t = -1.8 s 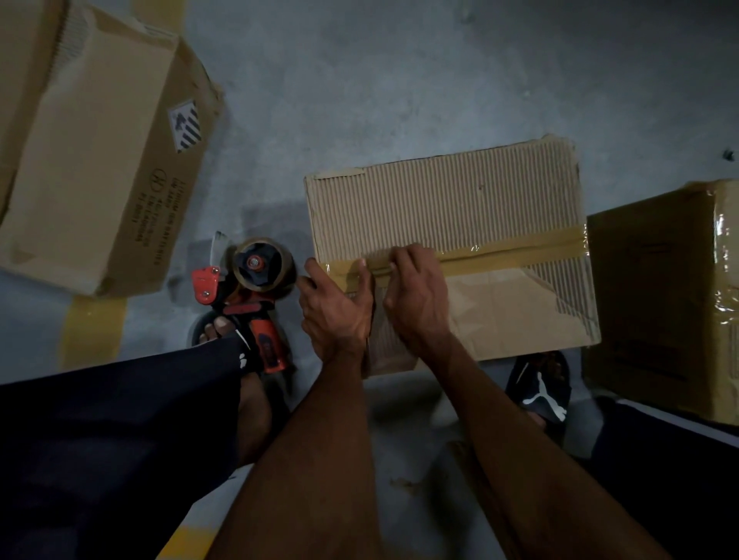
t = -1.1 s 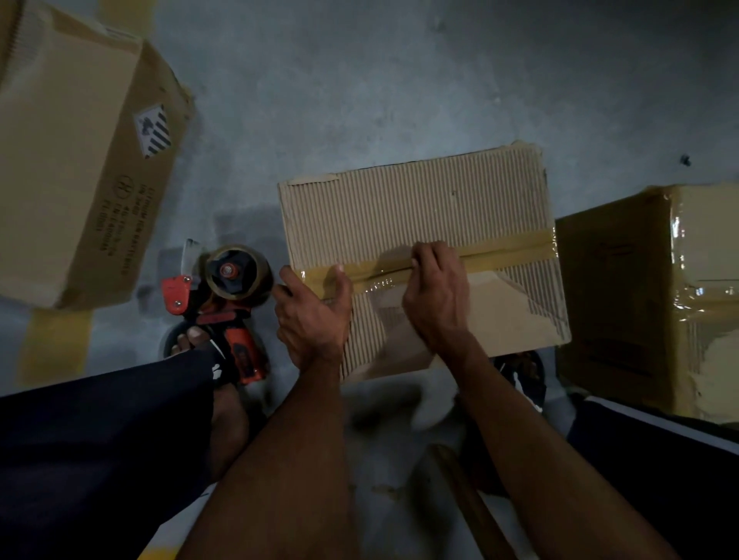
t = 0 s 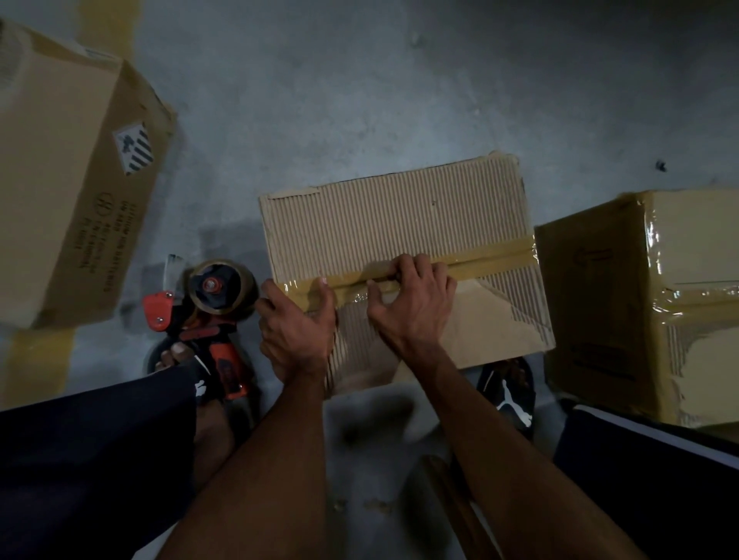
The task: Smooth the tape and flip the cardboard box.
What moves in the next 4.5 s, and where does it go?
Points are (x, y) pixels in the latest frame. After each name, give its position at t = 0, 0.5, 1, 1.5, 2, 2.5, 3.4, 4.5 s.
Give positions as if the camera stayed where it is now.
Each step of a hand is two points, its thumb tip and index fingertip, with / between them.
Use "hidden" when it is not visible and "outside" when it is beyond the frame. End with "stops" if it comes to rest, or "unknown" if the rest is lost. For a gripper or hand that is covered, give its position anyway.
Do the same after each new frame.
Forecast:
corrugated cardboard box with torn surface: (404, 271) (410, 271) (401, 274) (399, 273) (399, 275) (402, 275) (407, 276) (392, 305)
left hand: (322, 280)/(272, 285) (323, 278)/(274, 285) (322, 280)/(273, 287) (323, 280)/(273, 288) (323, 280)/(274, 287) (322, 283)/(278, 288) (370, 344)/(309, 294) (318, 354)/(306, 324)
right hand: (372, 286)/(395, 280) (345, 296)/(357, 283) (443, 270)/(449, 272) (474, 261)/(478, 261) (493, 255)/(510, 246) (492, 289)/(509, 258) (442, 416)/(459, 376) (471, 374)/(479, 354)

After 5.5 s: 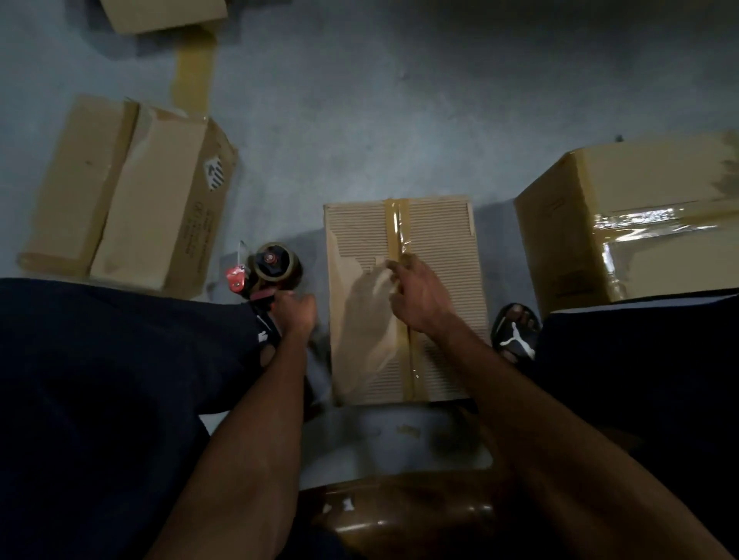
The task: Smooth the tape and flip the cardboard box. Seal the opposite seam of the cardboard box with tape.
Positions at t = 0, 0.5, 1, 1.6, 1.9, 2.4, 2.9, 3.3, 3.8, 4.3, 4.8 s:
red tape dispenser with brown tape: (266, 281) (265, 280) (268, 223) (340, 39) (362, 62) (377, 87) (362, 84) (345, 71) (350, 65) (362, 65) (362, 62)
left hand: (311, 298)/(300, 301) (287, 301)/(274, 303) (278, 253)/(288, 260) (382, 64)/(370, 83) (394, 72)/(378, 87) (409, 98)/(394, 110) (395, 95)/(381, 100) (378, 81)/(363, 87) (382, 79)/(366, 87) (392, 83)/(376, 91) (394, 88)/(375, 96)
right hand: (395, 300)/(391, 267) (350, 319)/(340, 283) (370, 272)/(375, 244) (446, 81)/(477, 13) (459, 64)/(482, 10) (438, 60)/(461, 9) (471, 36)/(472, 16) (495, 25)/(478, 28) (504, 29)/(471, 43) (517, 28)/(476, 48) (509, 36)/(465, 64)

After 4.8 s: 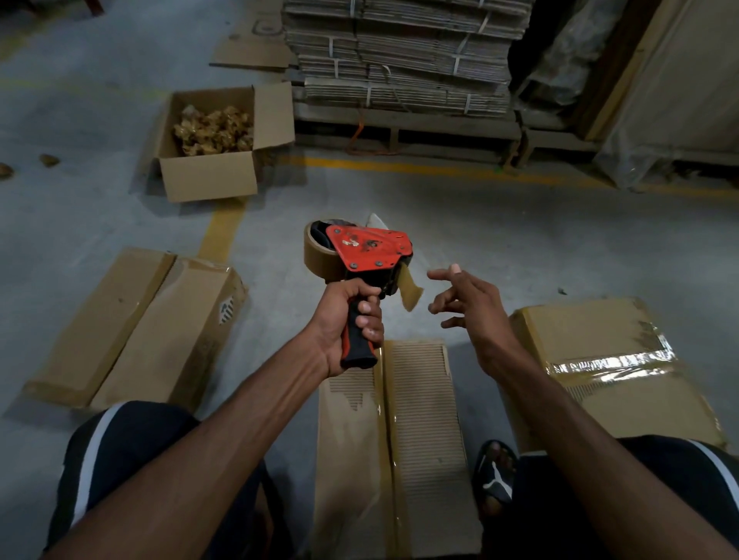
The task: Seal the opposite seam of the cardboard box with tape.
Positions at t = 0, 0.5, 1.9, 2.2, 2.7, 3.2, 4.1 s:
red tape dispenser with brown tape: (360, 264) (362, 266) (402, 257) (402, 256) (399, 252) (390, 249) (381, 252)
left hand: (382, 295)/(369, 300) (383, 297)/(370, 301) (399, 316)/(394, 313) (399, 315)/(390, 317) (395, 312)/(387, 314) (389, 306)/(384, 309) (386, 309)/(384, 310)
right hand: (455, 266)/(429, 275) (446, 264)/(443, 252) (443, 319)/(429, 323) (455, 305)/(446, 303) (434, 316)/(432, 334) (458, 299)/(446, 302) (426, 305)/(431, 304)

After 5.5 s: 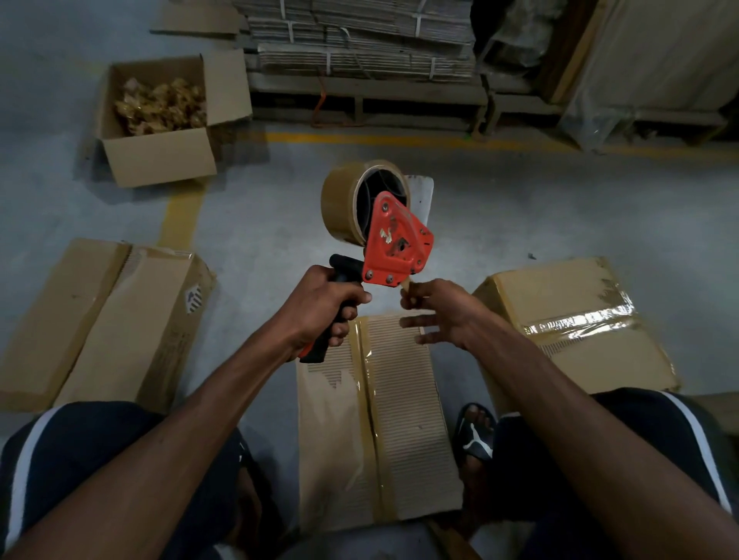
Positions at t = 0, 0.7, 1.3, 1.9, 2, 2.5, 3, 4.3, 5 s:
red tape dispenser with brown tape: (375, 240) (385, 255) (395, 277) (387, 292) (388, 293) (390, 298) (390, 295) (378, 300) (353, 303)
left hand: (365, 294)/(359, 296) (368, 300)/(352, 310) (376, 306)/(365, 304) (360, 305)/(352, 308) (363, 305)/(355, 306) (362, 308)/(356, 301) (366, 308)/(359, 306) (356, 313)/(343, 304) (331, 319)/(318, 307)
right hand: (407, 293)/(400, 300) (440, 264)/(431, 265) (447, 287)/(441, 287) (422, 303)/(424, 313) (423, 302)/(425, 313) (420, 312)/(420, 318) (426, 308)/(422, 317) (413, 307)/(415, 317) (414, 310)/(416, 318)

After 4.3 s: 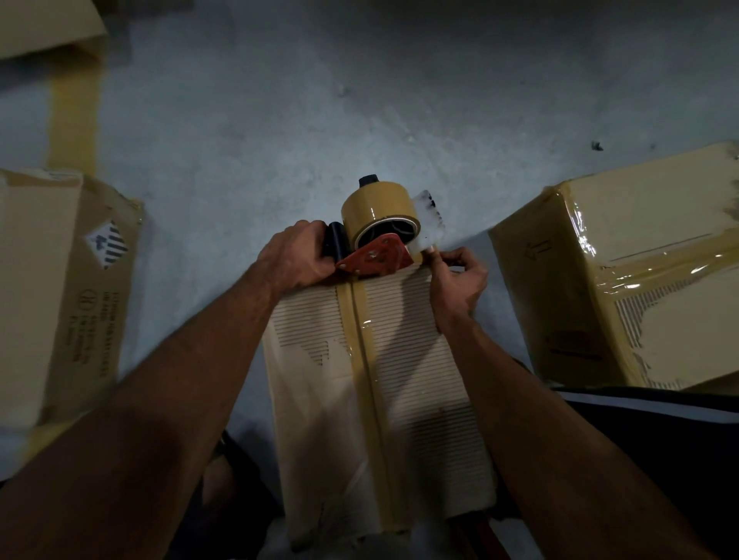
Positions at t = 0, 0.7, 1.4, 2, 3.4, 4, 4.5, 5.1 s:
corrugated cardboard box with torn surface: (372, 395) (374, 389) (374, 386) (372, 392) (353, 275) (355, 264) (356, 266) (350, 265)
red tape dispenser with brown tape: (376, 236) (337, 243) (281, 255) (287, 254) (188, 259) (211, 287) (203, 316) (191, 336)
left hand: (343, 259)/(323, 244) (307, 270)/(284, 253) (239, 281)/(223, 265) (243, 281)/(227, 265) (184, 322)/(171, 330) (206, 354)/(198, 355) (194, 382)/(184, 386) (185, 405)/(176, 412)
right hand: (430, 243)/(434, 258) (431, 247)/(435, 260) (430, 248)/(435, 262) (398, 257)/(435, 252) (248, 339)/(252, 238) (268, 348)/(255, 257) (263, 355)/(253, 258) (266, 350)/(246, 256)

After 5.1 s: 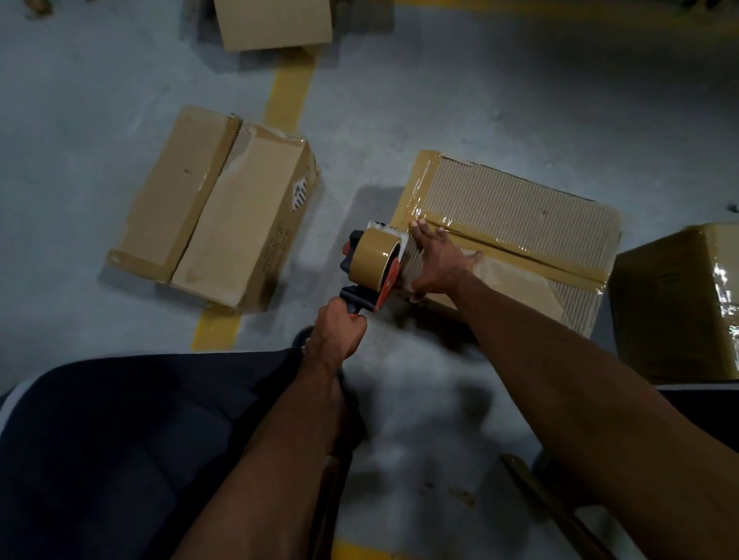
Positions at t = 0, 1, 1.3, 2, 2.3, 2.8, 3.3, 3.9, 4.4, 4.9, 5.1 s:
corrugated cardboard box with torn surface: (502, 247) (502, 248) (502, 248) (494, 255) stops
red tape dispenser with brown tape: (374, 268) (368, 283) (366, 286) (372, 288) (371, 290) (374, 294) (380, 302) (381, 303) (370, 312) (332, 290) (337, 284)
left hand: (354, 317)/(351, 319) (346, 333)/(341, 331) (343, 338)/(341, 336) (349, 334)/(344, 330) (356, 333)/(345, 323) (348, 334)/(343, 322) (351, 338)/(349, 324) (353, 339)/(351, 327) (345, 349)/(341, 335) (343, 312)/(316, 308) (352, 330)/(325, 308)
right hand: (413, 298)/(416, 223) (415, 302)/(416, 224) (415, 302)/(415, 224) (409, 279)/(395, 256) (363, 318)/(403, 254) (370, 325)/(405, 272) (382, 339)/(411, 294) (378, 340)/(410, 298) (366, 353)/(402, 291) (400, 341)/(409, 295) (404, 338)/(409, 293)

